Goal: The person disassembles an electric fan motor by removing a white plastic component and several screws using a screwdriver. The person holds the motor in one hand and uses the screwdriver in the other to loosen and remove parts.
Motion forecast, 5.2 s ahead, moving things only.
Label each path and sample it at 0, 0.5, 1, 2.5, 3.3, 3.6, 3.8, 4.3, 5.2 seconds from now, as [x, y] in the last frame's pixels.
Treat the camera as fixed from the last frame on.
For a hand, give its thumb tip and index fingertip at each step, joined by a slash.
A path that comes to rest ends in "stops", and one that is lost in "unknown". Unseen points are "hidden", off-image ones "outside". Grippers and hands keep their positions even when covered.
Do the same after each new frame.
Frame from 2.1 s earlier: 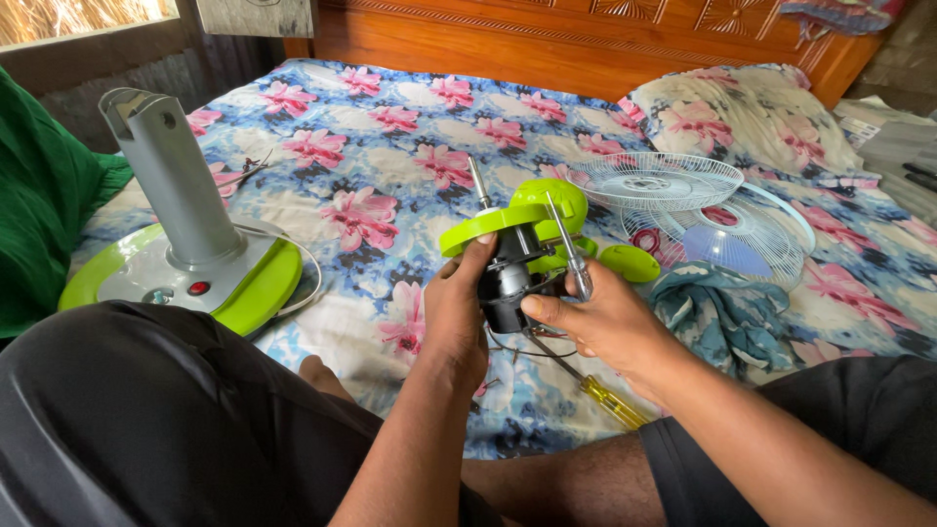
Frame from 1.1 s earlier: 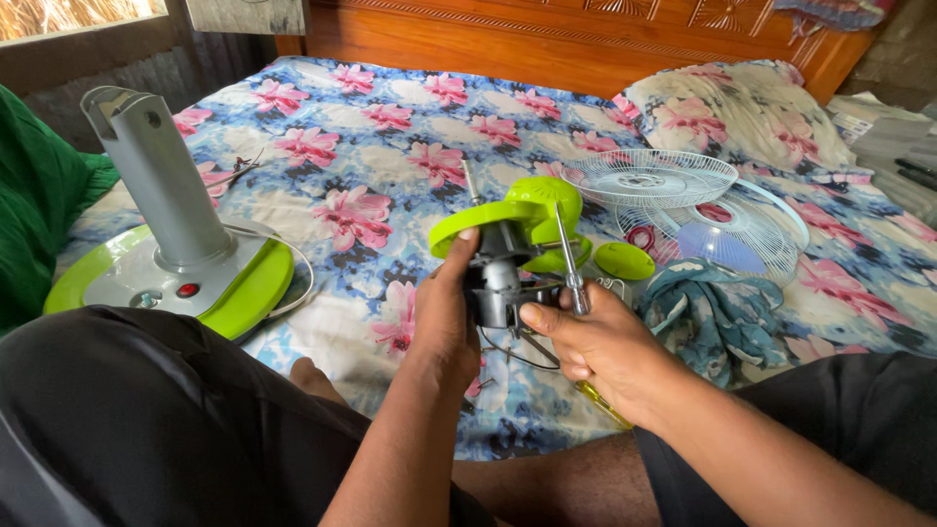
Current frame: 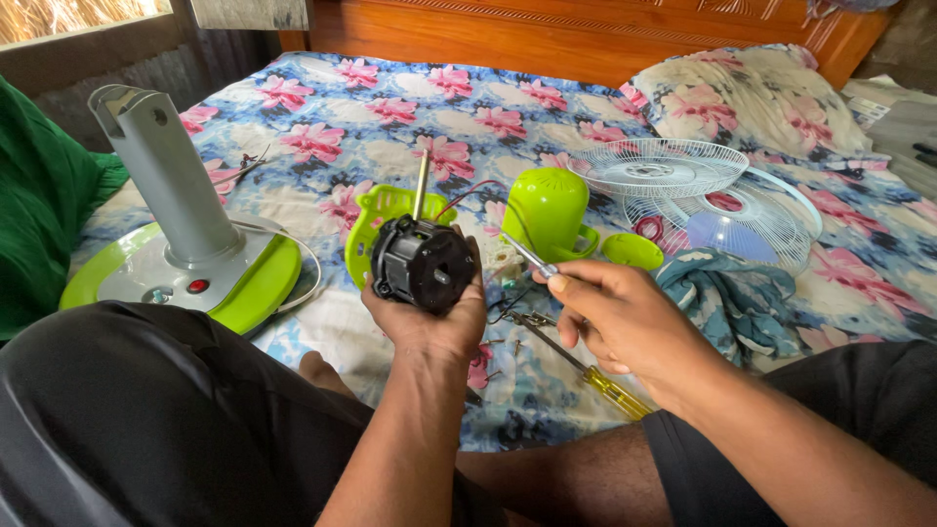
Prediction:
fan motor with green mounting plate: [398, 239] [406, 224] [416, 209] [439, 205] [438, 202] [432, 197] [437, 199] [432, 200] [443, 208]
black plastic motor cover: [435, 269] [443, 268] [455, 259] [479, 269] [476, 261] [472, 258] [482, 258] [474, 259] [488, 267]
clear-handled screwdriver: [543, 268] [526, 271] [547, 288] [558, 319] [555, 305] [563, 307] [561, 278] [570, 310] [571, 318]
left hand: [371, 269]/[412, 224] [378, 250]/[419, 216] [370, 240]/[435, 204] [378, 212]/[447, 179] [384, 213]/[455, 187] [379, 214]/[451, 187] [386, 213]/[454, 185] [379, 215]/[453, 187] [391, 219]/[454, 194]
right hand: [559, 280]/[540, 287] [534, 282]/[517, 288] [550, 283]/[515, 305] [555, 309]/[534, 319] [565, 283]/[531, 313] [564, 291]/[548, 316] [551, 293]/[544, 309] [563, 288]/[549, 310] [557, 306]/[545, 324]

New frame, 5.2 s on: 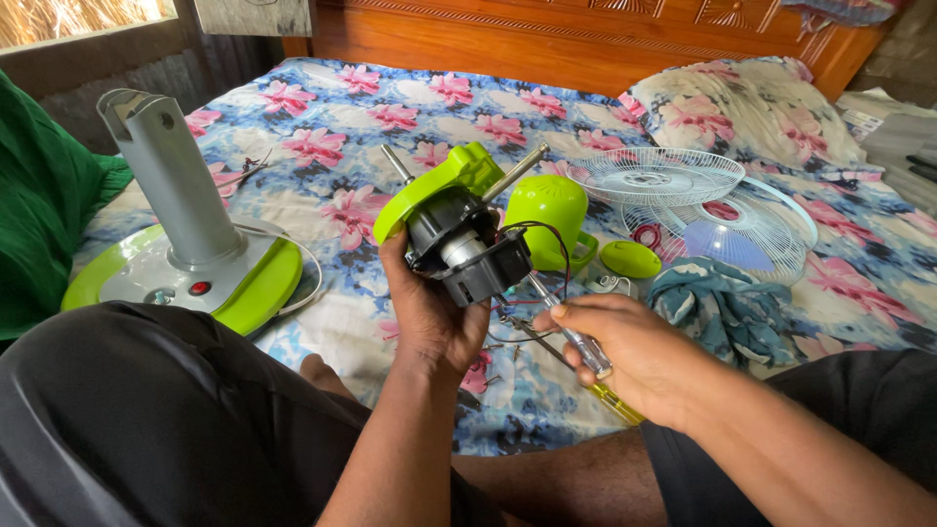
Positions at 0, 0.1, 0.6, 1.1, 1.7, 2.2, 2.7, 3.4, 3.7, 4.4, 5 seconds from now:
fan motor with green mounting plate: [442, 214] [445, 213] [441, 213] [443, 213] [447, 215] [422, 219] [459, 228] [443, 225] [425, 231] [483, 236] [439, 249]
black plastic motor cover: [486, 272] [490, 273] [488, 272] [490, 274] [494, 282] [467, 275] [492, 285] [479, 274] [466, 272] [514, 305] [554, 308]
clear-handled screwdriver: [568, 324] [562, 299] [568, 315] [567, 317] [570, 326] [573, 318] [571, 295] [576, 307] [572, 318] [575, 321] [611, 321]
left hand: [391, 224]/[453, 200] [391, 222]/[456, 199] [391, 224]/[455, 201] [392, 226]/[458, 205] [395, 225]/[462, 199] [372, 241]/[442, 209] [410, 243]/[485, 220] [397, 252]/[467, 216] [384, 260]/[438, 225] [440, 239]/[487, 230] [399, 261]/[450, 251]
right hand: [555, 311]/[543, 329] [558, 314]/[564, 323] [553, 308]/[556, 314] [545, 316]/[554, 311] [546, 315]/[542, 312] [554, 312]/[552, 305] [542, 255]/[532, 265] [547, 284]/[545, 287] [540, 323]/[542, 328] [534, 273]/[536, 289] [584, 271]/[578, 290]

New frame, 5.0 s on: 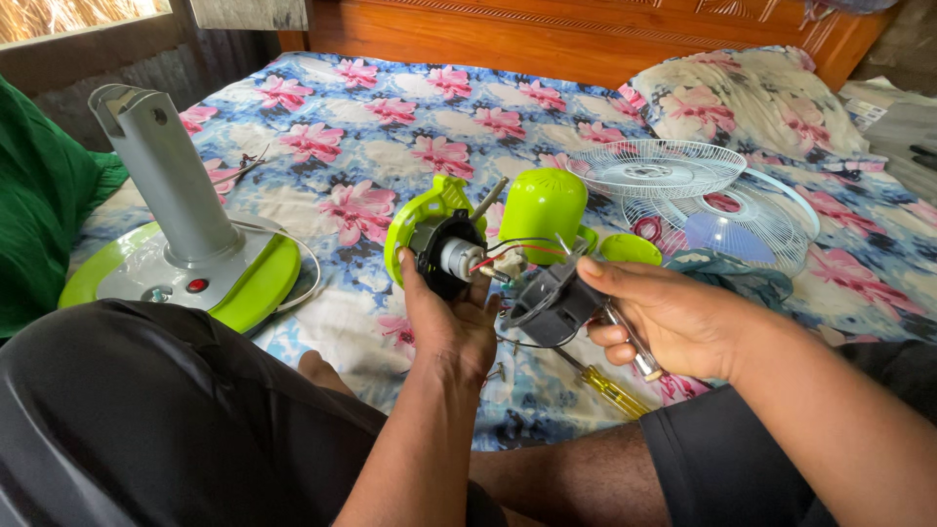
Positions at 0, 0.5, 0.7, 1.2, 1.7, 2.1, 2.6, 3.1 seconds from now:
fan motor with green mounting plate: [441, 246] [432, 269] [435, 264] [440, 244] [428, 250] [424, 282] [441, 279] [433, 294]
black plastic motor cover: [556, 305] [559, 266] [559, 258] [570, 254] [619, 220] [599, 247] [613, 166] [609, 168]
clear-handled screwdriver: [615, 318] [628, 299] [629, 293] [638, 284] [651, 272] [643, 289] [673, 209] [676, 201]
left hand: [400, 258]/[452, 247] [393, 280]/[439, 254] [398, 273]/[442, 251] [395, 259]/[451, 230] [385, 266]/[438, 235] [383, 296]/[438, 273] [427, 278]/[466, 277] [505, 234]/[512, 256]
right hand: [587, 267]/[581, 287] [619, 260]/[617, 265] [615, 260]/[599, 250] [624, 255]/[606, 234] [667, 206]/[619, 237] [622, 233]/[617, 260] [632, 206]/[667, 163] [629, 208]/[661, 165]

